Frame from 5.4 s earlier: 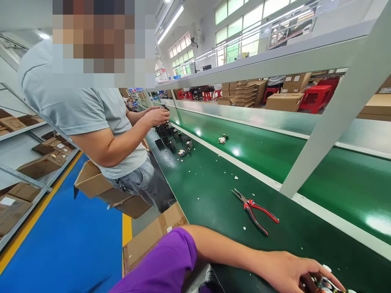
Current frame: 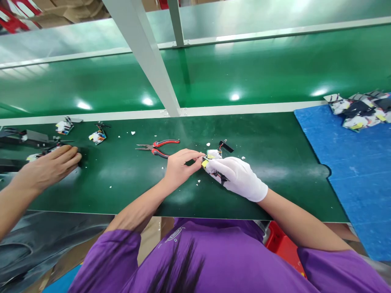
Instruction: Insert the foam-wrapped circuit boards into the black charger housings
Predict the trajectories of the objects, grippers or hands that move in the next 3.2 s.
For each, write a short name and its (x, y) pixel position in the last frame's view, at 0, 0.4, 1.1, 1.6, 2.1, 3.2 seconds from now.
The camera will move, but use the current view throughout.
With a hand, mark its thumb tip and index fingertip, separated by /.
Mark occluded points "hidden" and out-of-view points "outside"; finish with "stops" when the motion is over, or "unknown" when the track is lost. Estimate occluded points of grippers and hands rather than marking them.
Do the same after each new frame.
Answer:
left hand: (201, 157)/(205, 158) (198, 150)/(198, 154) (207, 166)/(212, 152) (209, 173)/(209, 146) (210, 175)/(211, 147) (210, 175)/(215, 159)
right hand: (217, 168)/(208, 170) (222, 166)/(211, 169) (220, 164)/(209, 159) (213, 171)/(219, 139) (212, 172)/(215, 152) (217, 167)/(215, 155)

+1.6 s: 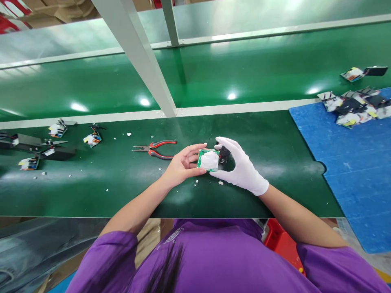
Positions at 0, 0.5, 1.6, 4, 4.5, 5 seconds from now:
foam-wrapped circuit board: (208, 160) (210, 163) (206, 160) hidden hidden (260, 165)
taped cardboard box: (148, 236) (148, 236) (148, 236) (126, 239) (123, 247) (118, 258)
left hand: (207, 173)/(206, 146) (207, 175)/(207, 147) (207, 176)/(212, 159) (147, 243)/(144, 243) unknown
right hand: (211, 171)/(216, 139) (210, 172)/(212, 152) (214, 167)/(211, 156) unknown

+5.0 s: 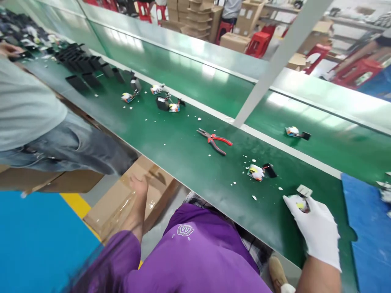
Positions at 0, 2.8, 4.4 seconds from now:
red-handled pliers: (213, 140) (183, 192) (156, 210)
taped cardboard box: (129, 199) (103, 222) (134, 192)
left hand: (146, 170)/(138, 165) (174, 213)/(173, 184) (124, 226)/(120, 227)
right hand: (284, 193)/(293, 199) (171, 201)/(174, 195) (157, 214)/(159, 209)

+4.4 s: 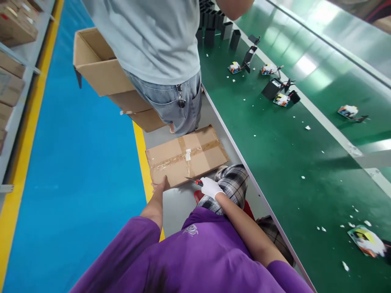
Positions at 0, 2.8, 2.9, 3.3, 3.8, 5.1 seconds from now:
red-handled pliers: (197, 181) hidden hidden outside outside outside

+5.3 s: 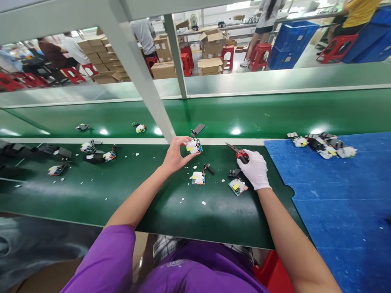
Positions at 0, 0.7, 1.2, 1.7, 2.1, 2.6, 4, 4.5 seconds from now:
foam-wrapped circuit board: (198, 177) (198, 177) (198, 177) (198, 177) (198, 177) (200, 171) (119, 152) (107, 152)
foam-wrapped circuit board: (194, 146) (169, 157) (166, 157) (164, 153) (160, 165) (193, 182) (94, 170) (68, 172)
small white foam scraps: (191, 174) (191, 174) (191, 174) (191, 174) (191, 174) hidden (157, 173) hidden
left hand: (196, 152)/(188, 141) (179, 163)/(169, 153) (178, 162)/(170, 154) (173, 155)/(163, 151) (174, 157)/(173, 153) (200, 187)/(203, 172) (122, 150)/(117, 149) (106, 149)/(104, 149)
right hand: (239, 159)/(241, 151) (237, 159)/(241, 152) (236, 159)/(240, 153) (240, 158)/(245, 153) (232, 173)/(225, 167) (221, 177)/(221, 180) (150, 186)/(155, 159) (144, 179)/(155, 154)

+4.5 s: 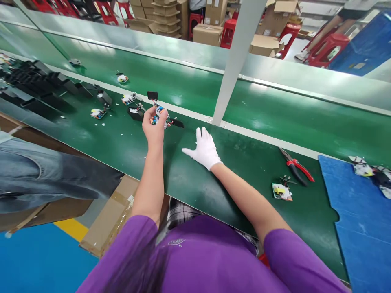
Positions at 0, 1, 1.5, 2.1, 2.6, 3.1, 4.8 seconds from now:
foam-wrapped circuit board: (159, 112) (140, 109) (168, 113) (220, 152) (224, 149) (233, 147) (221, 149)
foam-wrapped circuit board: (160, 123) (142, 123) (169, 124) (214, 155) (207, 150) (215, 150) hidden
left hand: (165, 108)/(158, 107) (138, 107)/(135, 104) (174, 110)/(168, 110) (222, 160)/(221, 145) (214, 157)/(218, 142) (222, 161)/(225, 134) unknown
right hand: (182, 150)/(197, 129) (160, 125)/(159, 126) (192, 124)/(193, 115) (223, 152)/(225, 142) (230, 149)/(233, 139) (232, 152)/(235, 139) (225, 145)/(226, 138)

